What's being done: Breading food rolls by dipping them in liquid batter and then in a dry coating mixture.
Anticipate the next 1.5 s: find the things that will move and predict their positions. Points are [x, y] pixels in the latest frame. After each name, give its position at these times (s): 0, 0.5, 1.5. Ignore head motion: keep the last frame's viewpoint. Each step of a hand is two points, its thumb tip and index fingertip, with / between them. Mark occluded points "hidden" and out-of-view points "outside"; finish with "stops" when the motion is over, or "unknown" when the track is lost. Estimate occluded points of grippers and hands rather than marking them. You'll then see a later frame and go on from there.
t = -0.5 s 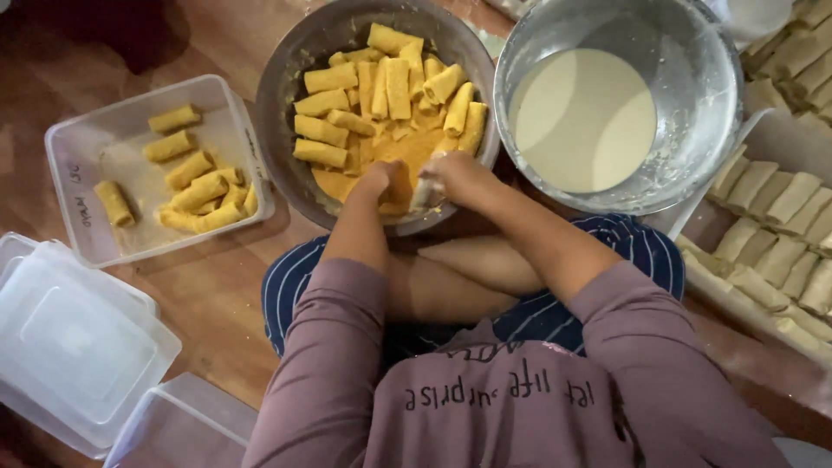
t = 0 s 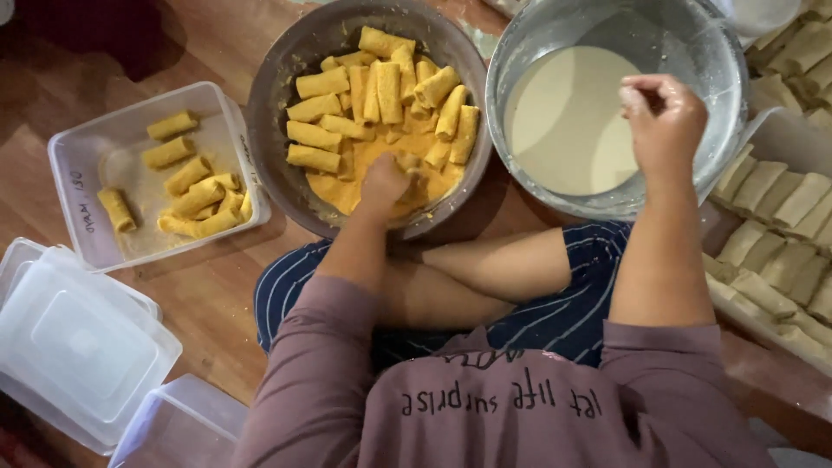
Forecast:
batter-dipped food roll: [410, 174] [414, 177] [393, 179]
left hand: [409, 171]/[389, 167] [389, 161]/[392, 150] [398, 166]/[396, 172]

